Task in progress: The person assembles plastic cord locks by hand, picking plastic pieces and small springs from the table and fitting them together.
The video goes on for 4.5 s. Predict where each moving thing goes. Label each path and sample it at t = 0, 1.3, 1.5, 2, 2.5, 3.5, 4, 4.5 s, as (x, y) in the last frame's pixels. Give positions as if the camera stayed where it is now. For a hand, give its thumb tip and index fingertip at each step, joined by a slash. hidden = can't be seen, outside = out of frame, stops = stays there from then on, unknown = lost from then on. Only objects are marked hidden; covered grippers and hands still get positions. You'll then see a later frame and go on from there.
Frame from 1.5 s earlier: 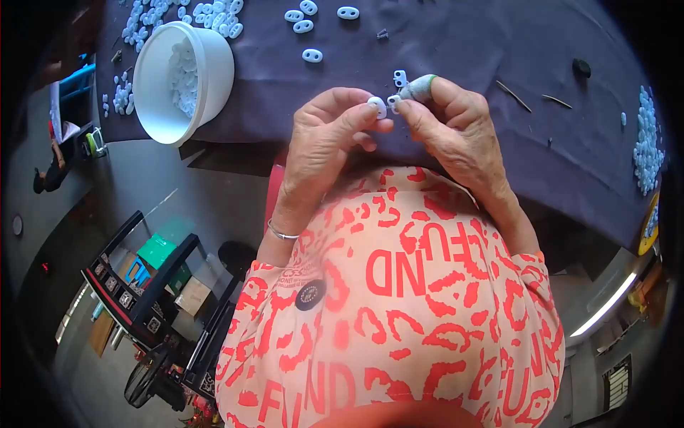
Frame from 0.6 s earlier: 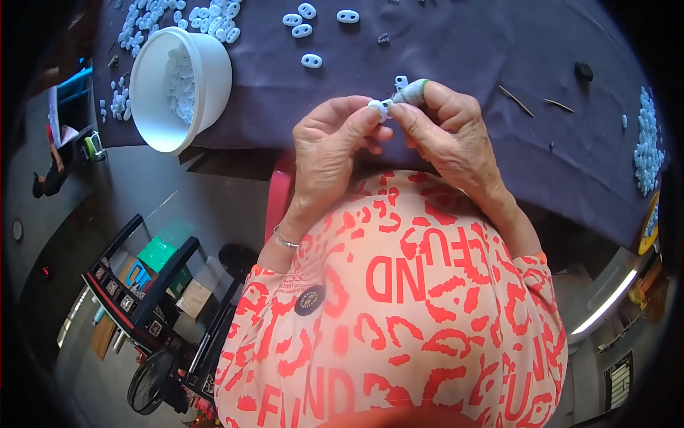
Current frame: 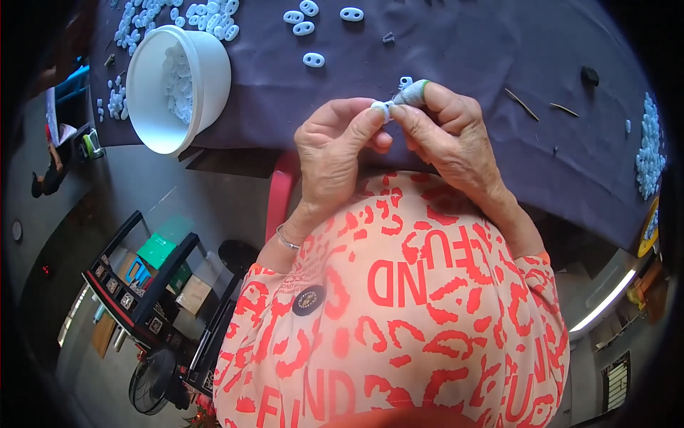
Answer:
right hand: (397, 108)/(395, 113) (387, 125)/(399, 119) stops

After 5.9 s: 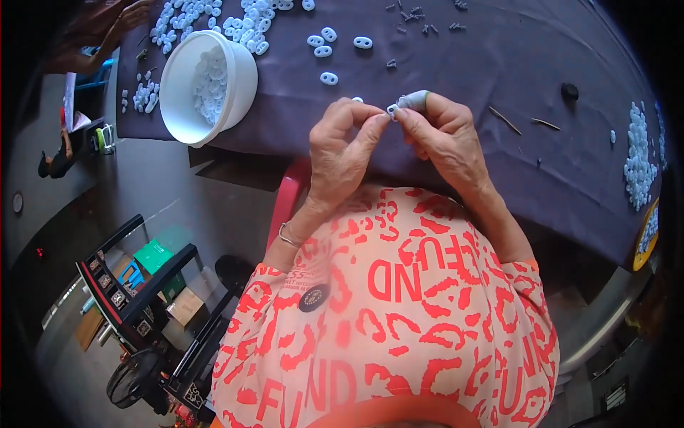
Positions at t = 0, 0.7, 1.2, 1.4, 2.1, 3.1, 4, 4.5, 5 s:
white oval cord lock housing: (329, 78) (329, 78) (325, 92) (312, 95) (325, 91) (370, 127) (373, 134) stops
white cord lock plunger with spring: (393, 111) (406, 102) (408, 108) (410, 110) (408, 111) (389, 118) (382, 129) stops
left hand: (382, 119)/(379, 116) (319, 92)/(313, 83) (319, 98)/(321, 91) (310, 108)/(306, 98) (326, 96)/(317, 90) (359, 127)/(364, 116) (364, 134)/(366, 126) stops
right hand: (399, 110)/(395, 114) (410, 102)/(407, 108) (415, 108)/(410, 112) (416, 110)/(410, 112) (415, 111)/(411, 112) (395, 122)/(395, 126) (387, 129)/(387, 133) (386, 133)/(387, 140) (388, 135)/(388, 142)

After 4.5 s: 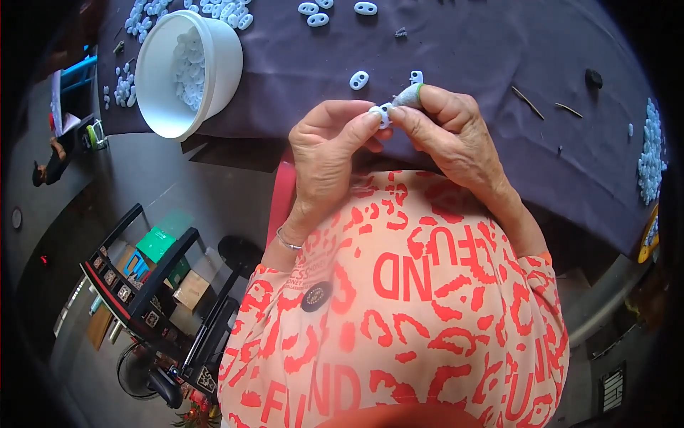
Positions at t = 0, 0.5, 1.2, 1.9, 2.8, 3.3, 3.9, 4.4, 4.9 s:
white oval cord lock housing: (381, 117) (384, 118) (389, 106) (395, 117) (395, 119) (395, 117) (394, 117) (392, 121) (354, 93)
white cord lock plunger with spring: (388, 110) (390, 111) hidden hidden hidden hidden hidden (397, 116) (415, 90)
left hand: (370, 115)/(373, 106) (374, 115)/(375, 105) (368, 103)/(373, 98) (387, 117)/(393, 118) (382, 117)/(391, 118) (384, 117)/(391, 118) (384, 117)/(390, 119) (378, 115)/(385, 118) (356, 96)/(348, 98)
right hand: (394, 111)/(395, 119) (397, 114)/(396, 121) (391, 121)/(403, 106) (395, 129)/(411, 125) (397, 131)/(405, 126) (397, 130)/(411, 128) (397, 130)/(403, 124) (403, 110)/(398, 107) (420, 86)/(420, 95)

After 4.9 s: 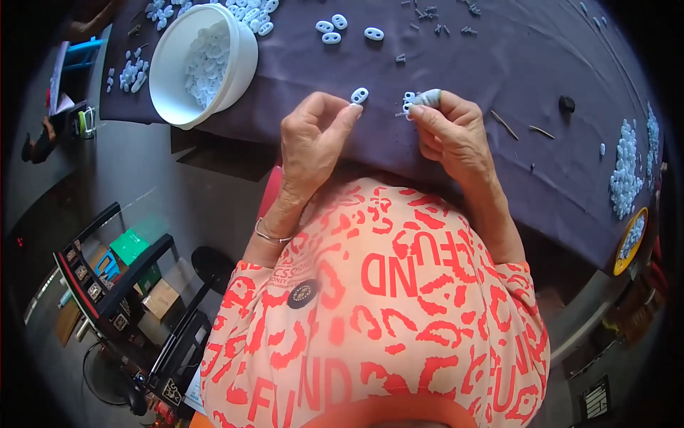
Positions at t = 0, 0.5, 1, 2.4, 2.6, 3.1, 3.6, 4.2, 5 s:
white oval cord lock housing: (359, 96) (359, 96) (359, 96) (368, 99) (378, 107) (382, 125) (385, 130) (385, 129) (384, 139)
white cord lock plunger with spring: (408, 109) (399, 118) (395, 121) (413, 122) (420, 119) (405, 123) (396, 127) (394, 127) (392, 137)
left hand: (355, 111)/(347, 112) (385, 121)/(387, 123) (382, 124)/(381, 122) (365, 102)/(362, 86) (374, 105)/(374, 96) (365, 120)/(376, 115) (373, 126)/(378, 119) (374, 128)/(379, 121) (375, 137)/(380, 133)
right hand: (414, 106)/(412, 114) (406, 113)/(403, 121) (401, 123)/(397, 127) (417, 124)/(411, 128) (423, 122)/(418, 125) (410, 124)/(408, 129) (404, 132)/(404, 138) (401, 131)/(403, 138) (397, 139)/(394, 147)

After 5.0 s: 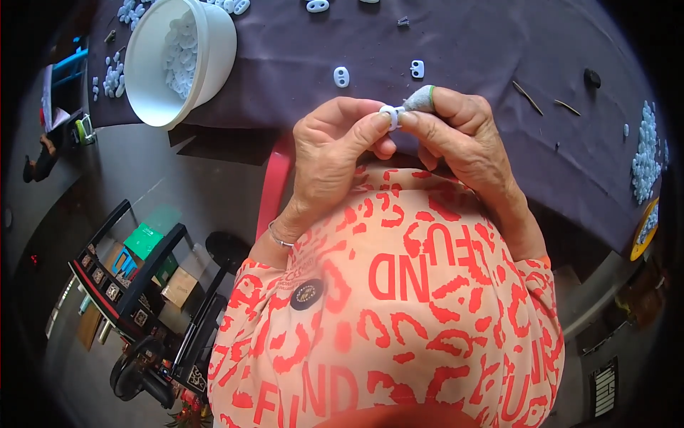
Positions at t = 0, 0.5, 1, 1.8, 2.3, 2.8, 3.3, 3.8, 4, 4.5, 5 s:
white oval cord lock housing: (389, 118) (381, 100) (396, 110) (396, 109) (394, 110) (393, 106) (392, 107) (392, 108) (392, 107) (393, 104) (394, 100)
white cord lock plunger with spring: (399, 114) (390, 97) hidden hidden hidden hidden hidden hidden hidden hidden (401, 94)
left hand: (378, 115)/(383, 110) (366, 98)/(373, 93) (374, 101)/(385, 99) (377, 104)/(387, 108) stops
right hand: (404, 117)/(402, 126) (398, 112)/(401, 101) (399, 123)/(409, 105) (396, 119)/(415, 120) (393, 121)/(408, 121) (394, 115)/(411, 114) (392, 118)/(405, 117) (393, 119)/(403, 115) (391, 120)/(402, 115) (399, 112)/(402, 106) (405, 89)/(404, 91)

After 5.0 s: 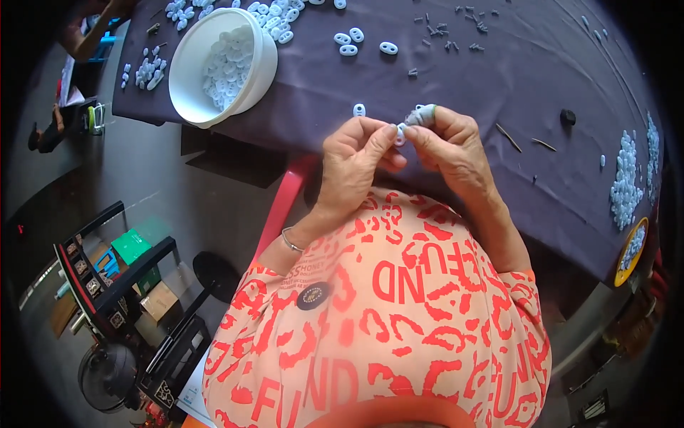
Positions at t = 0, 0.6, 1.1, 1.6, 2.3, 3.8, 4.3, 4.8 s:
white oval cord lock housing: (399, 135) hidden hidden (389, 101) stops
white oval cord lock housing: (348, 50) (348, 50) (348, 50) (348, 50) (371, 76) (384, 127) (383, 123) (395, 129)
white cord lock plunger with spring: (405, 131) (419, 112) (422, 99) (427, 89) (431, 93) (424, 107) (429, 116) (421, 119)
left hand: (386, 127)/(391, 132) (397, 109)/(393, 100) (411, 106)/(408, 104) (351, 68)/(341, 60) (359, 76)/(362, 66) (375, 141)/(382, 133) (382, 133)/(371, 124) (385, 126)/(386, 119)
right hand: (408, 126)/(407, 129) (429, 111)/(428, 115) (424, 102)/(420, 106) (429, 89)/(427, 95) (436, 94)/(432, 98) (429, 108)/(426, 111) (432, 115)/(429, 116) (427, 119)/(424, 120)

